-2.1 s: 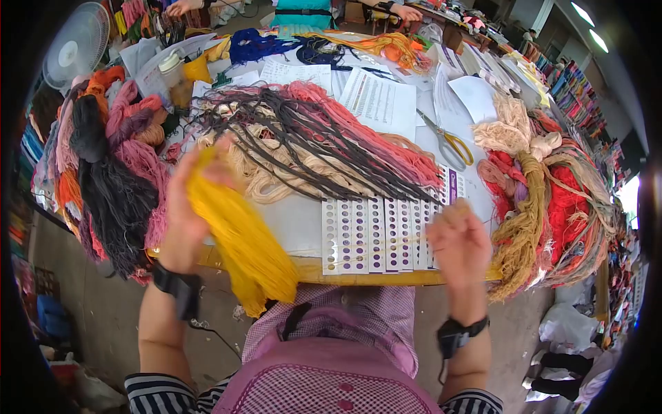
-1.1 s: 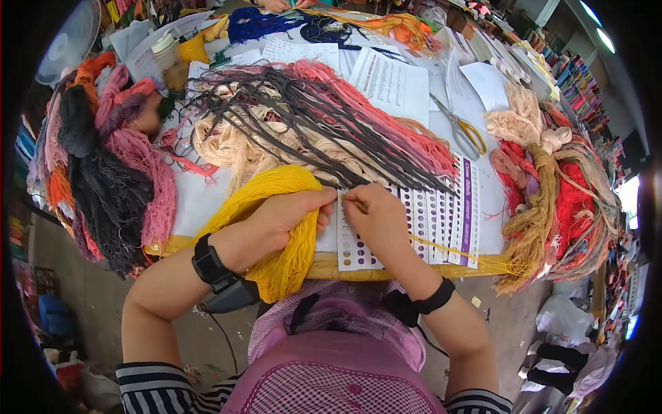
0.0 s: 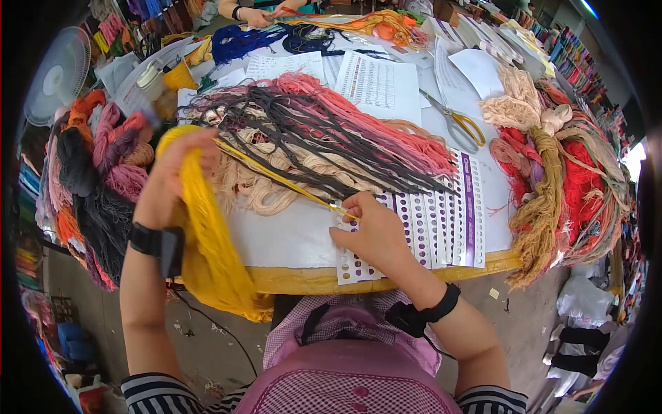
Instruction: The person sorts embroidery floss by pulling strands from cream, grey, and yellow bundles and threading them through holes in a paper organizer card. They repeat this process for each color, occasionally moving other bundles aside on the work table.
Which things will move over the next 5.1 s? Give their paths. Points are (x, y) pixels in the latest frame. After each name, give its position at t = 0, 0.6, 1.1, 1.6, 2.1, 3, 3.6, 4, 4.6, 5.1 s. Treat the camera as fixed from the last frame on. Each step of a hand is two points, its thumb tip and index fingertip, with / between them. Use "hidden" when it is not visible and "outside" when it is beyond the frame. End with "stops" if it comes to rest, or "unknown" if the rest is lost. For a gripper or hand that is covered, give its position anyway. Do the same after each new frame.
large yellow floss bundle: (209, 230) (176, 218) (308, 243) (293, 237) (224, 256) (291, 243) (287, 236) (278, 237) (209, 207) (312, 249)
yellow floss strand: (281, 181) (249, 163) (234, 164) stops
yellow floss strand: hidden hidden hidden (362, 224) (411, 210) (429, 246) (431, 246) (423, 243) (267, 169) (247, 162)
left hand: (213, 133)/(209, 141) (162, 104)/(163, 112) (320, 171)/(357, 177) (350, 215)/(364, 203) (155, 157)/(157, 154) (342, 206)/(342, 215) (328, 194)/(335, 198) (321, 215)/(329, 204) (193, 117)/(211, 117) (342, 186)/(379, 202)
right hand: (338, 232)/(351, 206) (335, 235)/(350, 210) (360, 217)/(347, 216) (363, 234)/(356, 228) (536, 231)/(537, 229) (360, 210)/(364, 209) (353, 226)/(364, 207) (352, 232)/(365, 201) (350, 235)/(359, 200) (374, 233)/(365, 231)

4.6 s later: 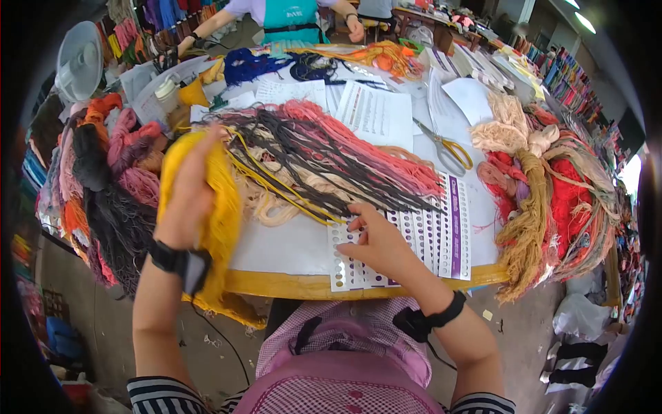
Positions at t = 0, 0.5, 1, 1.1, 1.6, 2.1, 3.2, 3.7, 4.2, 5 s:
large yellow floss bundle: (219, 212) (310, 249) (302, 248) (303, 248) (293, 245) (294, 246) (218, 264) (266, 237) (308, 250) (308, 247)
yellow floss strand: hidden hidden hidden hidden (353, 240) (354, 233) (392, 276) (505, 263) (427, 252) (420, 248)
left hand: (212, 131)/(227, 133) (338, 195)/(369, 213) (348, 210)/(370, 211) (351, 215)/(371, 213) (338, 227)/(358, 222) (341, 225)/(355, 221) (174, 182)/(175, 174) (297, 174)/(306, 181) (356, 215)/(354, 225) (356, 223)/(356, 228)
right hand: (343, 244)/(352, 214) (364, 237)/(356, 236) (365, 236)/(354, 232) (362, 238)/(352, 233) (363, 235)/(355, 233) (365, 238)/(361, 232) (513, 265)/(513, 264) (462, 219)/(460, 215) (365, 230)/(370, 219) (359, 241)/(372, 215)

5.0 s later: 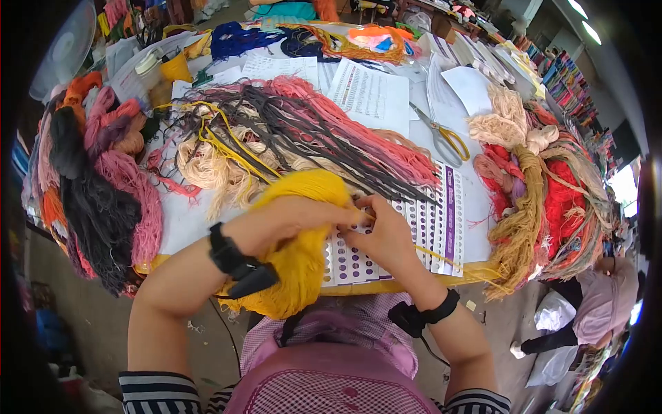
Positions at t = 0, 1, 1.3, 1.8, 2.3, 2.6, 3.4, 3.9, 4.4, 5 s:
large yellow floss bundle: (295, 240) (308, 248) (300, 245) (302, 248) (256, 246) (169, 244) (306, 243) (303, 237) (262, 225) (287, 221)
yellow floss strand: (419, 248) (259, 159) (259, 159) (259, 159) (259, 159) (259, 159) (259, 159) (259, 159) hidden hidden
yellow floss strand: hidden (386, 241) (391, 243) (387, 240) (404, 270) (438, 301) (442, 250) (442, 250) (354, 191) (271, 125)
left hand: (348, 216)/(347, 220) (362, 206)/(387, 205) (364, 224)/(377, 216) (368, 232)/(373, 222) (238, 141)/(258, 130) (113, 141)/(126, 132) (366, 204)/(364, 215) (349, 192)/(352, 196) (289, 141)/(290, 145) (302, 130)/(341, 149)
right hand: (349, 233)/(365, 204) (378, 232)/(367, 232) (386, 238)/(373, 240) (383, 235)/(374, 234) (447, 255)/(444, 257) (563, 264)/(562, 264) (374, 217)/(380, 209) (369, 225)/(379, 211) (369, 231)/(382, 208) (370, 219)/(365, 210)

